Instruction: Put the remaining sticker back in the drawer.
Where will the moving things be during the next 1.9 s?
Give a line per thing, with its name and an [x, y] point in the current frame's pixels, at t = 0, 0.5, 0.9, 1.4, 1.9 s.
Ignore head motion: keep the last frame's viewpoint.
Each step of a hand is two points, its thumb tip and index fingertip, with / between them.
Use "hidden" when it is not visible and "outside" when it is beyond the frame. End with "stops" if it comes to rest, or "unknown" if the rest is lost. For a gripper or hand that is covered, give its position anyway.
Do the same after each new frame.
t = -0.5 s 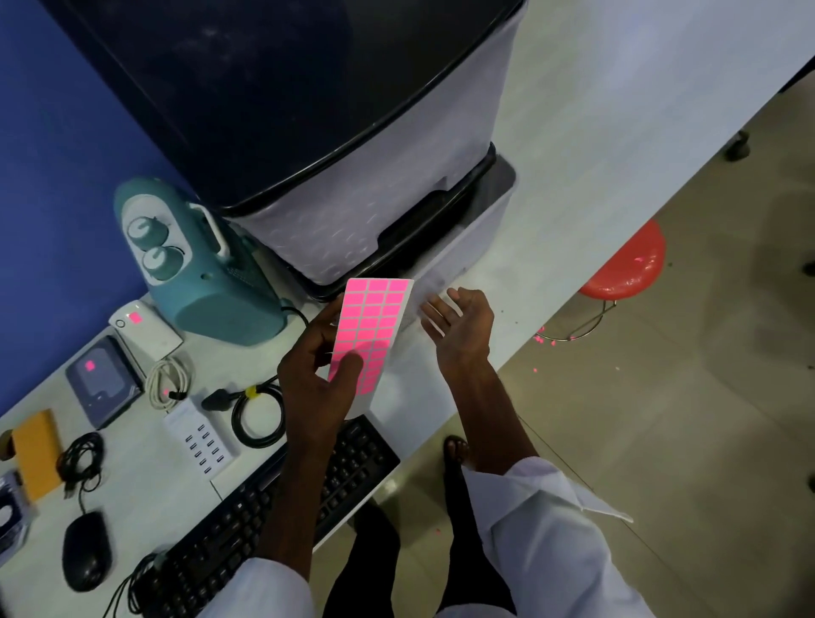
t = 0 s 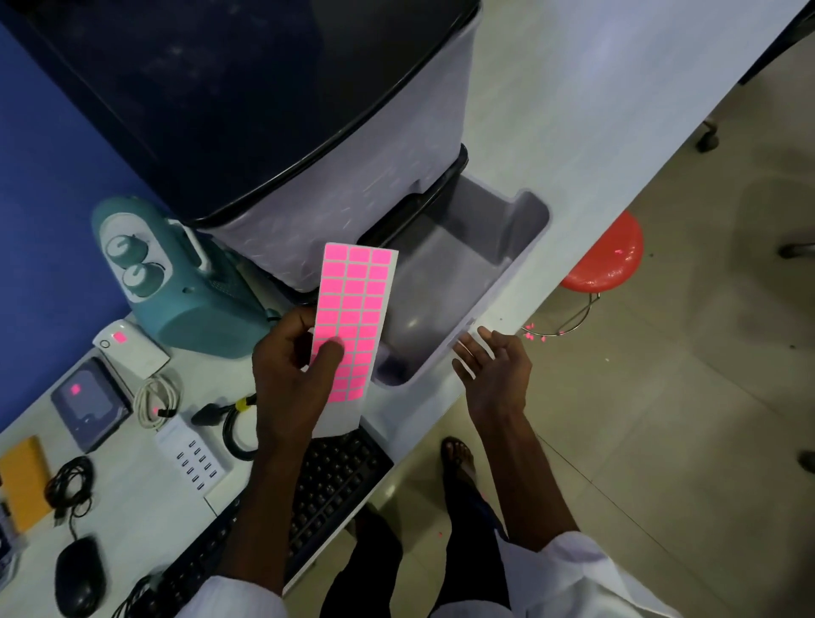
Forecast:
pink sticker sheet: [350, 334] [450, 279] [436, 300] [436, 300] hidden
lavender plastic drawer: [448, 280] [454, 285] [454, 285] [425, 278] [397, 259]
left hand: [342, 333]/[343, 318] [438, 281]/[436, 277] [426, 290]/[428, 271] [313, 331]/[306, 289] [312, 349]/[305, 296]
right hand: [489, 338]/[478, 331] [490, 338]/[478, 331] [484, 334]/[473, 333] [440, 339]/[440, 328] [368, 300]/[387, 274]

